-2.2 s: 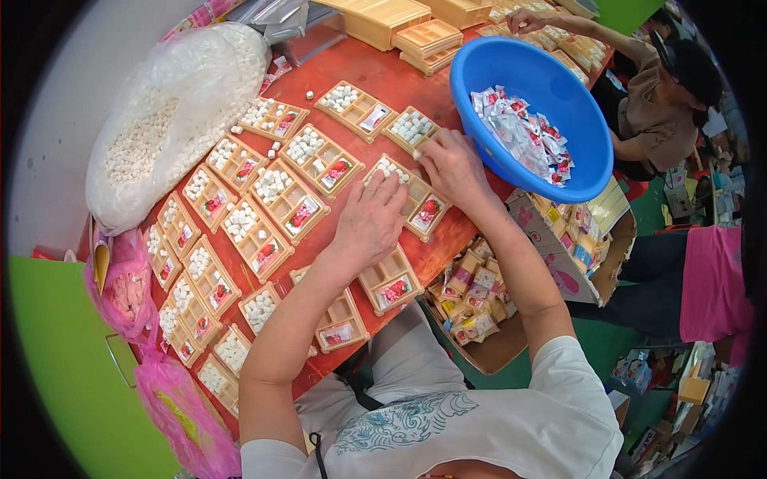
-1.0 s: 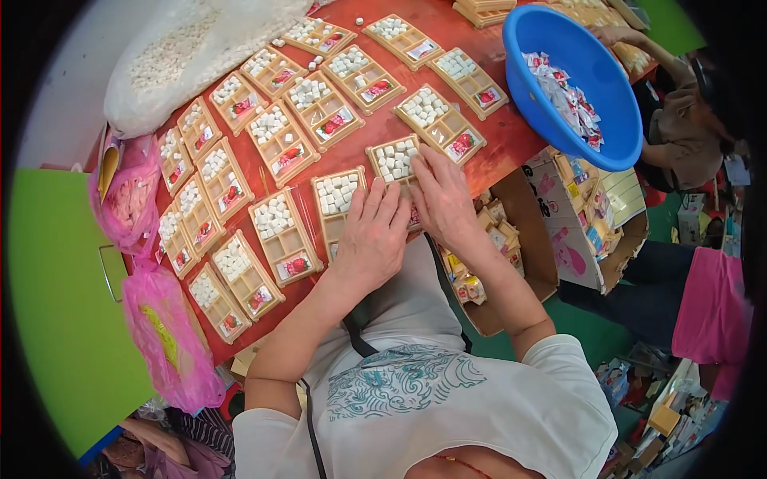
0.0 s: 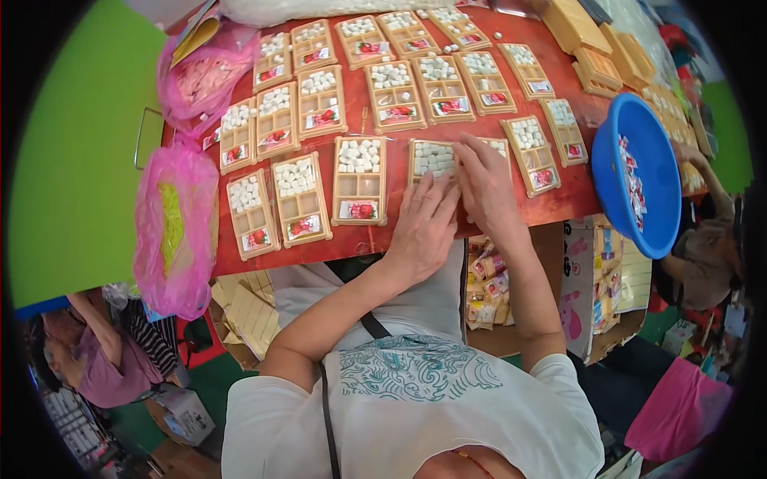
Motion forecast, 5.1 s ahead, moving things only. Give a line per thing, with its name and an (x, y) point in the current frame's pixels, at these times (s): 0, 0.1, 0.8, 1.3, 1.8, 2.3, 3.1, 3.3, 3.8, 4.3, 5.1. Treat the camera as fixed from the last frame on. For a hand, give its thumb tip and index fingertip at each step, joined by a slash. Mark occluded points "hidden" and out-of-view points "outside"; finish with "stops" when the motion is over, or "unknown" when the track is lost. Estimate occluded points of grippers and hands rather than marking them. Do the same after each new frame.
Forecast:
left hand: (451, 229)/(450, 189) (442, 229)/(440, 188) (398, 241)/(386, 200) (339, 252)/(327, 219) (341, 255)/(334, 227) (286, 249)/(257, 221) (297, 251)/(261, 219) (301, 252)/(265, 221) (298, 247)/(259, 219) (286, 227)/(249, 198) (292, 218)/(261, 183)
right hand: (460, 168)/(455, 142) (438, 162)/(430, 136) (376, 166)/(356, 141) (328, 174)/(311, 159) (324, 178)/(308, 166) (273, 195)/(251, 181) (249, 197)/(236, 187) (239, 200)/(228, 194) (263, 199)/(239, 185) (271, 191)/(254, 176) (258, 169)/(249, 158)

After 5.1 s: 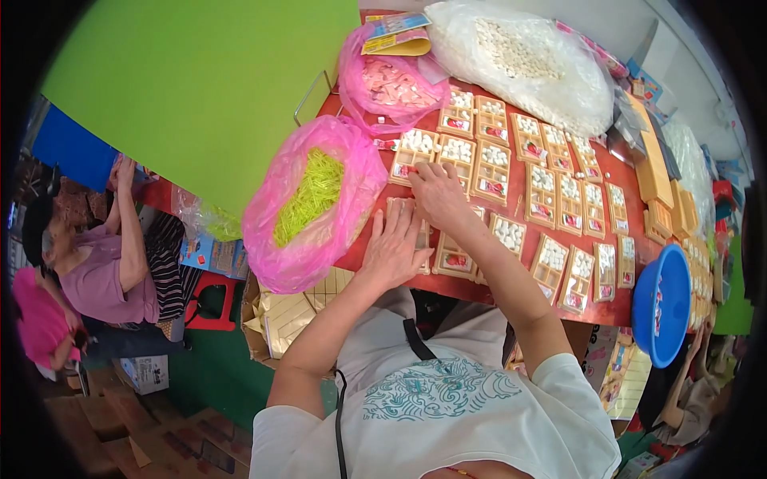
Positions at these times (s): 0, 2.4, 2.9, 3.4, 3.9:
left hand: (429, 250)/(416, 208) (426, 246)/(417, 209) (427, 255)/(421, 210) (478, 222)/(515, 195) (684, 429)/(693, 423)
right hand: (417, 195)/(415, 182) (645, 232)/(645, 186) (433, 279)/(421, 257) (458, 280)/(445, 264) (480, 299)/(470, 282)

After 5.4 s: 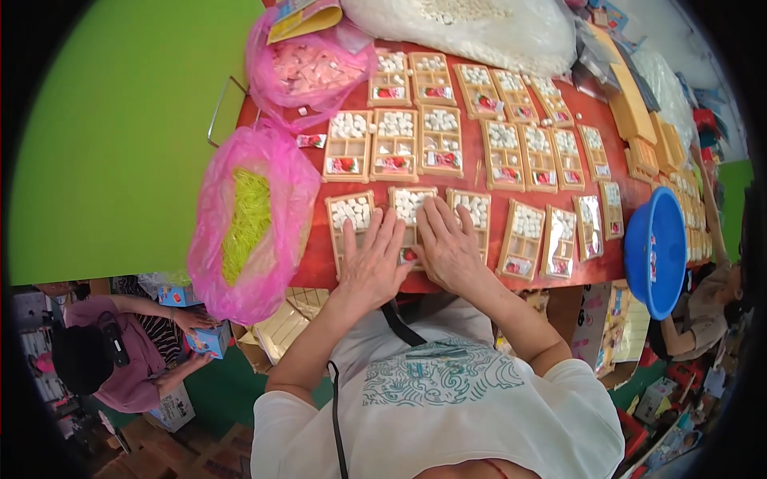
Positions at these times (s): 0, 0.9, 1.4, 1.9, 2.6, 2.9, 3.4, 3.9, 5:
stack of clear plastic lids: hidden hidden hidden hidden hidden hidden hidden (686, 220) (435, 231)
left hand: (408, 265)/(399, 222) (368, 159)/(347, 126) (343, 183)/(334, 154) (328, 171)/(327, 151) (471, 273)/(490, 253) (482, 283)/(501, 267) (500, 302)/(520, 285) (512, 289)/(529, 259) (424, 248)/(434, 210)
right hand: (419, 246)/(423, 210) (380, 149)/(380, 113) (346, 156)/(341, 119) (341, 156)/(334, 129) (666, 239)/(668, 235) (635, 264)/(637, 260) (639, 248)/(638, 261) (694, 232)/(689, 223) (516, 124)/(518, 122)

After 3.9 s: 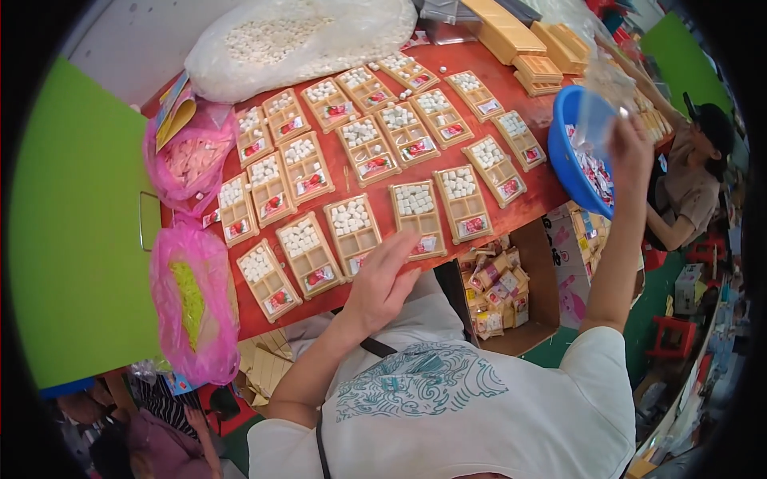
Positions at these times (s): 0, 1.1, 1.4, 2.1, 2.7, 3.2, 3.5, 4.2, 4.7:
stack of clear plastic lids: (603, 105) (322, 250) (321, 253) (321, 256) (322, 256) (298, 240) (314, 246) (322, 268) (314, 274)
left hand: (414, 273)/(416, 237) (313, 269)/(318, 231) (313, 275)/(317, 236) (313, 283)/(317, 242) (322, 280)/(328, 241) (298, 252)/(305, 220) (287, 250)/(299, 218) (290, 266)/(306, 226) (302, 271)/(307, 221)
right hand: (617, 112)/(608, 106) (380, 114)/(381, 110) (377, 124)/(372, 119) (411, 117)/(411, 113) (325, 148)/(313, 143) (300, 204)/(287, 186) (308, 212)/(301, 187) (332, 236)/(313, 203) (397, 68)/(392, 63)

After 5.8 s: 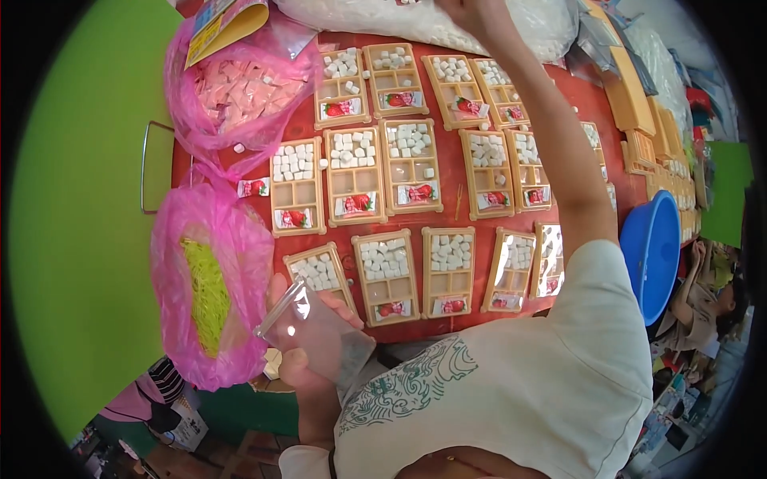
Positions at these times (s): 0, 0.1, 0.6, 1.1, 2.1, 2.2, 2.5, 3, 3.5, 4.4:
stack of clear plastic lids: (316, 335) (320, 341) (331, 367) (328, 368) (312, 359) (312, 356) (308, 358) (307, 352) (312, 352) (320, 351)
left hand: (298, 349)/(282, 274) (304, 355)/(286, 273) (317, 384)/(293, 299) (320, 383)/(298, 300) (302, 372)/(292, 292) (298, 367)/(293, 289) (295, 367)/(289, 291) (293, 360)/(286, 288) unknown
right hand: (441, 2)/outside (435, 67)/(433, 59) (417, 134)/(414, 120) (366, 136)/(359, 123) (366, 129)/(352, 119) (365, 133)/(356, 126) (359, 142)/(357, 136) (358, 116)/(357, 112) (346, 138)/(346, 134) (406, 116)/(409, 111)

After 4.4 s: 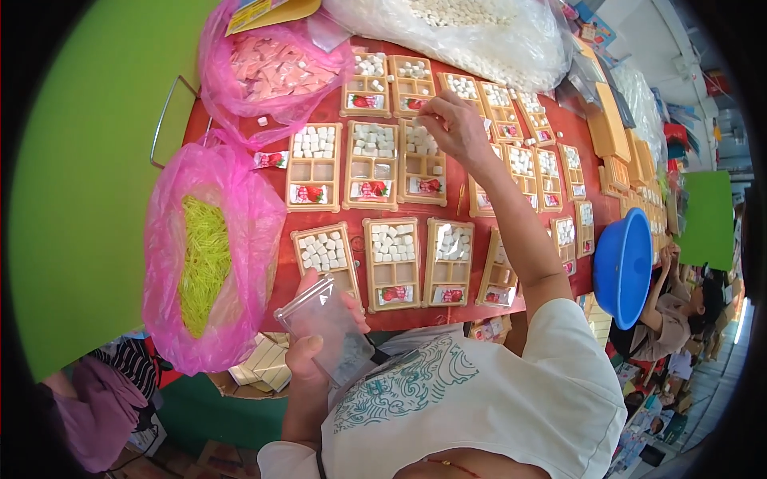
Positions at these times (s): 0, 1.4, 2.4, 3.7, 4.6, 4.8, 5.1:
stack of clear plastic lids: (324, 331) (343, 319) (363, 328) (406, 324) (377, 338) stops
left hand: (316, 341)/(311, 266) (337, 326)/(332, 255) (355, 336)/(346, 264) (407, 313)/(393, 254) (375, 332)/(366, 271) (358, 326)/(353, 267) (364, 329)/(360, 270)
right hand: (420, 118)/(424, 115) (432, 127)/(431, 120) (483, 154)/(484, 150) (496, 193)/(499, 188) (432, 137)/(433, 135) (436, 145)/(435, 141) (430, 161)/(431, 158)

